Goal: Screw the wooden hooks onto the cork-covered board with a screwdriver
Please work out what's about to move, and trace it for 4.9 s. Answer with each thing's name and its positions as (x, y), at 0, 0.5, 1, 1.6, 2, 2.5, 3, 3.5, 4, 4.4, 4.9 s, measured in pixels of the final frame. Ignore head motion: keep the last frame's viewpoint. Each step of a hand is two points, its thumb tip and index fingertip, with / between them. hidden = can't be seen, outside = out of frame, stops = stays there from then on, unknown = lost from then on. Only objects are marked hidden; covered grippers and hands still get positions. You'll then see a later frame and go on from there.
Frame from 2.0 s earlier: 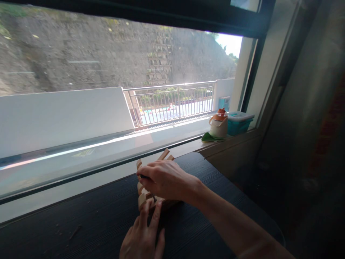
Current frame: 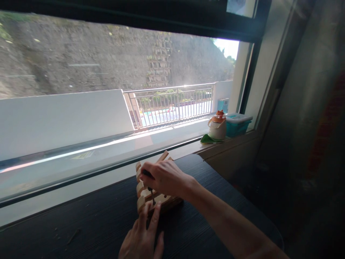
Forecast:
right hand: (141, 178)/(143, 175) (142, 180)/(143, 177) (145, 179)/(140, 179) (142, 176)/(146, 177) (142, 177)/(145, 176) (140, 181)/(141, 178) (141, 178)/(145, 175) (143, 179)/(141, 178) (141, 180)/(145, 177) (139, 184)/(141, 182) (142, 175)/(147, 172)

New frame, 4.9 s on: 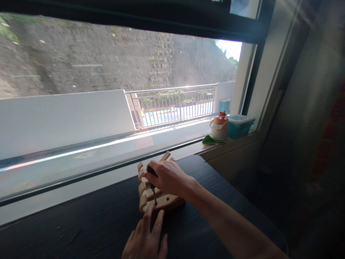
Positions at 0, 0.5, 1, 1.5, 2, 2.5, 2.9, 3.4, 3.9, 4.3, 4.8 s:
right hand: (145, 175)/(150, 172) (142, 178)/(144, 176) (147, 176)/(149, 174) (142, 180)/(148, 175) (142, 183)/(144, 181) (142, 178)/(144, 171) (145, 178)/(144, 172) (144, 180)/(142, 171) (142, 181)/(150, 175) (143, 184)/(144, 180) (142, 178)/(149, 173)

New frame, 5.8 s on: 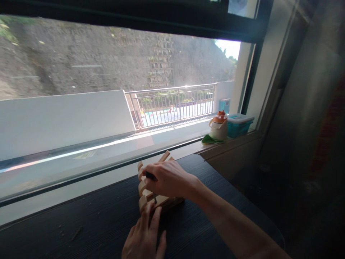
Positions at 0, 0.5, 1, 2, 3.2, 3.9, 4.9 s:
right hand: (147, 180)/(145, 176) (145, 175)/(151, 172) (144, 183)/(145, 178) (145, 179)/(148, 174) (146, 177)/(149, 174) (145, 174)/(152, 173) (145, 176)/(146, 173)

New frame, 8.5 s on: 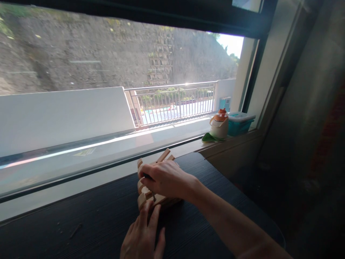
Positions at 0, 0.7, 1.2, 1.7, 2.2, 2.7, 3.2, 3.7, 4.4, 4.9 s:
right hand: (143, 181)/(144, 177) (146, 176)/(142, 174) (144, 173)/(149, 171) (142, 179)/(144, 178) (145, 175)/(147, 176) (144, 171)/(151, 170) (145, 177)/(144, 176) (146, 171)/(151, 170) (141, 176)/(149, 172) (145, 178)/(148, 175)

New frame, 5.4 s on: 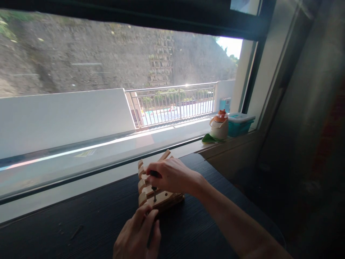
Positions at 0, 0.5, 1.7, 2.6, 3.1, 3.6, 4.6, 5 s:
black-handled screwdriver: (154, 182) (155, 180) (152, 183) (148, 186) (148, 188) (147, 188) (148, 190) (150, 188)
small dark screw: (155, 199) (155, 200) (153, 201) (149, 202) stops
left hand: (154, 222)/(157, 212) (151, 209)/(139, 195) (152, 207)/(149, 201) (151, 206)/(150, 201) (152, 206)/(151, 201) (151, 207)/(150, 199) (149, 208)/(141, 196) (150, 208)/(144, 195)
right hand: (147, 179)/(148, 176) (147, 172)/(154, 170) (146, 176)/(151, 175) (145, 188)/(147, 182) (144, 190)/(146, 188) (146, 189)/(147, 185) (148, 195)/(147, 193) (147, 195)/(147, 186)

